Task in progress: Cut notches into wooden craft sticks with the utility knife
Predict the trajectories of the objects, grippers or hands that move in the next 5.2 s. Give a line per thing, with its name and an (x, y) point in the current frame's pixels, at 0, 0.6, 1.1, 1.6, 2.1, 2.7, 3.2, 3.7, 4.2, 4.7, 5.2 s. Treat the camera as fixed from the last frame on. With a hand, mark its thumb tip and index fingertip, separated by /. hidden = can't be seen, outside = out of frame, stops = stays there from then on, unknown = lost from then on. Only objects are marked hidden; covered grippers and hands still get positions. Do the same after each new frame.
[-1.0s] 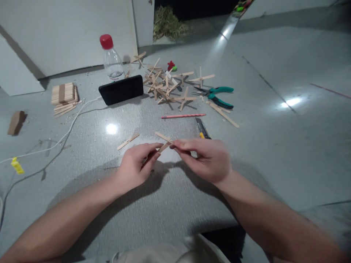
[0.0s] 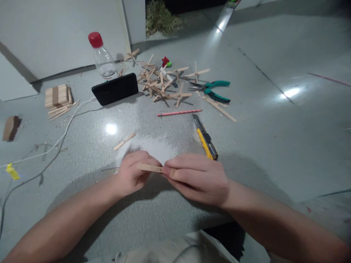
wooden craft stick with center slot: (157, 169) (156, 158) (156, 153) (155, 149) (159, 143) (159, 146) (157, 148) (156, 152) (155, 149) (154, 149) (157, 147)
left hand: (155, 168)/(161, 171) (152, 160)/(158, 166) (152, 156)/(156, 166) (153, 152)/(154, 161) (157, 150)/(161, 158) (156, 151)/(162, 153) (155, 151)/(160, 153) (155, 154)/(159, 156) (153, 151)/(158, 155) (154, 152)/(159, 154) (154, 149)/(158, 152)
right hand: (167, 176)/(166, 184) (161, 166)/(165, 175) (159, 163)/(165, 170) (161, 153)/(163, 157) (163, 151)/(167, 147) (163, 150)/(165, 152) (161, 152)/(165, 155) (159, 156)/(161, 162) (155, 155)/(155, 162) (155, 155)/(156, 162) (161, 152)/(160, 156)

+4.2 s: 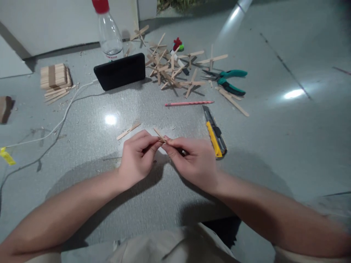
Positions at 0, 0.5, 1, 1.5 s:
wooden craft stick with center slot: (163, 139) (162, 139) (166, 137) (174, 142)
right hand: (163, 145)/(162, 153) (163, 146)/(164, 153) (171, 143)/(168, 147) (181, 148)/(173, 146)

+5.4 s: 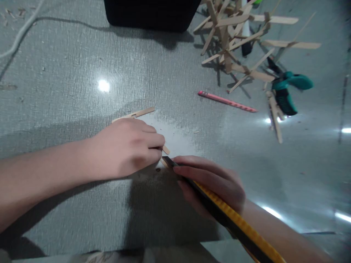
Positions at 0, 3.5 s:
yellow and black utility knife: (225, 213) (218, 219)

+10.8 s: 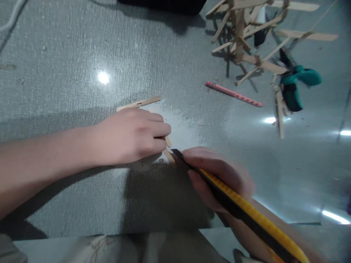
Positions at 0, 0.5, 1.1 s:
yellow and black utility knife: (241, 208) (285, 199) (265, 204)
left hand: (163, 141)/(155, 149) (167, 147)/(161, 151) (165, 144)/(161, 153)
right hand: (190, 170)/(183, 164) (223, 162)/(220, 148) (198, 168)/(193, 162)

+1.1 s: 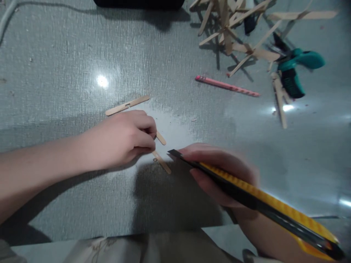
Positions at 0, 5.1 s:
right hand: (191, 167)/(182, 161) (181, 213)/(186, 231)

